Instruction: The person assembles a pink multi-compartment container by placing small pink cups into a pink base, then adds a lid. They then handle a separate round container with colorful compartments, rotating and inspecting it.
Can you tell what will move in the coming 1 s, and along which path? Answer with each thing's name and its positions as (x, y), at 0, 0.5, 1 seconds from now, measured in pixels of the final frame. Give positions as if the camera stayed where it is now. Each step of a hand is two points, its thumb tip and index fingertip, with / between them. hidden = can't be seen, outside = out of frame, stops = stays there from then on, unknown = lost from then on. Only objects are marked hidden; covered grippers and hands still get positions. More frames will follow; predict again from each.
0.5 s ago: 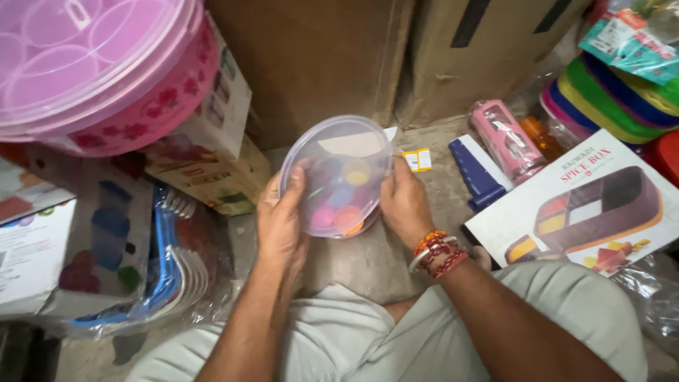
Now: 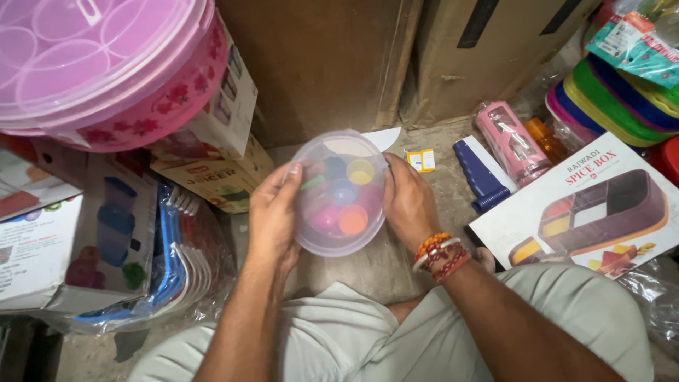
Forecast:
clear round plastic lid: (338, 193) (352, 190) (345, 187)
right hand: (390, 174)/(389, 152) (330, 227)/(347, 166) (366, 180)/(394, 136)

